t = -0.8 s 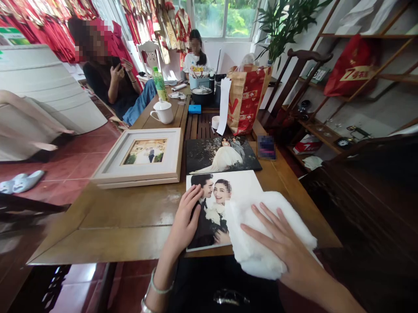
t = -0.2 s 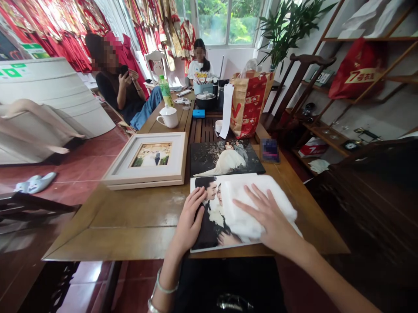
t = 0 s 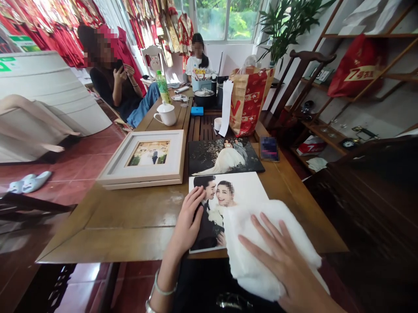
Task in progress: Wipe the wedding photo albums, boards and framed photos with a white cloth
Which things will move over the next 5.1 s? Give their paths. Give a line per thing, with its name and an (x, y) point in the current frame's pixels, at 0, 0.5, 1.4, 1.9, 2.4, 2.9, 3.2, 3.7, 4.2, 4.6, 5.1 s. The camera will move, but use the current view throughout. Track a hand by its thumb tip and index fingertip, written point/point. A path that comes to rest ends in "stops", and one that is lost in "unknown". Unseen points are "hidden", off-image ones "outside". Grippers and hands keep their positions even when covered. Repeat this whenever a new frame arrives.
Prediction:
white folded cloth: (270, 249) (241, 184) (237, 191) (238, 242) (235, 191) (218, 172) (238, 203) (242, 208) (247, 237) (235, 211) (254, 198)
right hand: (280, 277)/(240, 236) (245, 204)/(222, 182) (245, 212)/(218, 188) (239, 271)/(212, 230) (248, 204)/(218, 195) (226, 180)/(207, 179) (235, 218)/(215, 198) (238, 225)/(222, 205) (250, 262)/(225, 236) (231, 234)/(214, 217) (247, 214)/(230, 191)

